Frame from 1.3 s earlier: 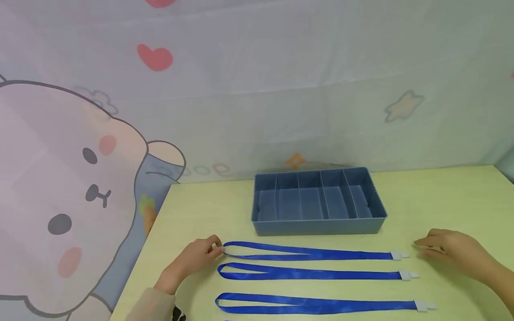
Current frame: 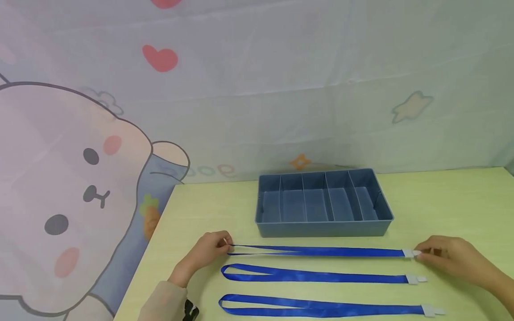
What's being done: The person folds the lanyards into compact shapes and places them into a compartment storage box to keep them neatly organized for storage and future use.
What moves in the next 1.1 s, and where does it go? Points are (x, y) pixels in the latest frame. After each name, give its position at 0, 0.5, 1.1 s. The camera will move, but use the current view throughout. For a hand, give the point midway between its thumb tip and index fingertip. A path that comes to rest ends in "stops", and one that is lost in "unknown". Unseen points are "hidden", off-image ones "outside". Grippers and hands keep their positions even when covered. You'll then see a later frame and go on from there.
blue lanyard with white clip: (323, 251) (329, 247) (333, 241)
right hand: (405, 249) (415, 243) (424, 235)

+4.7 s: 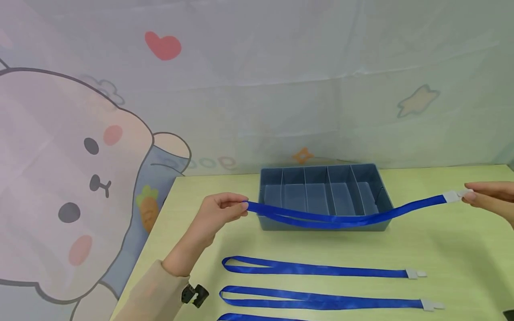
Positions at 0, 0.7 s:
blue lanyard with white clip: (352, 221) (342, 227)
left hand: (246, 201) (260, 193)
right hand: (450, 186) (424, 184)

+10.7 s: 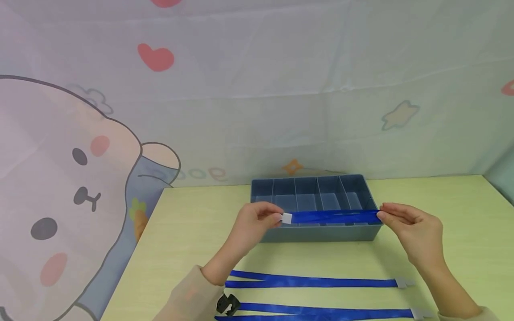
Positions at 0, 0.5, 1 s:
right hand: (370, 207) (370, 213) (380, 215)

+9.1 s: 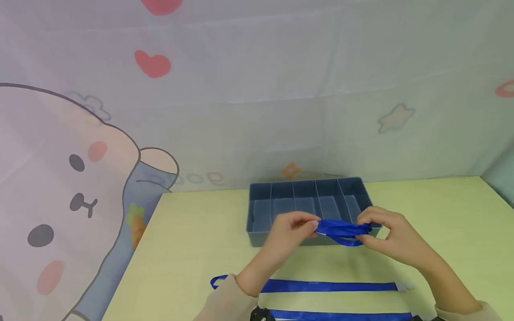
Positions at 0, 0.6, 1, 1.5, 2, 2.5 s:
right hand: (350, 229) (345, 225) (350, 227) (357, 227) (358, 225) (362, 220)

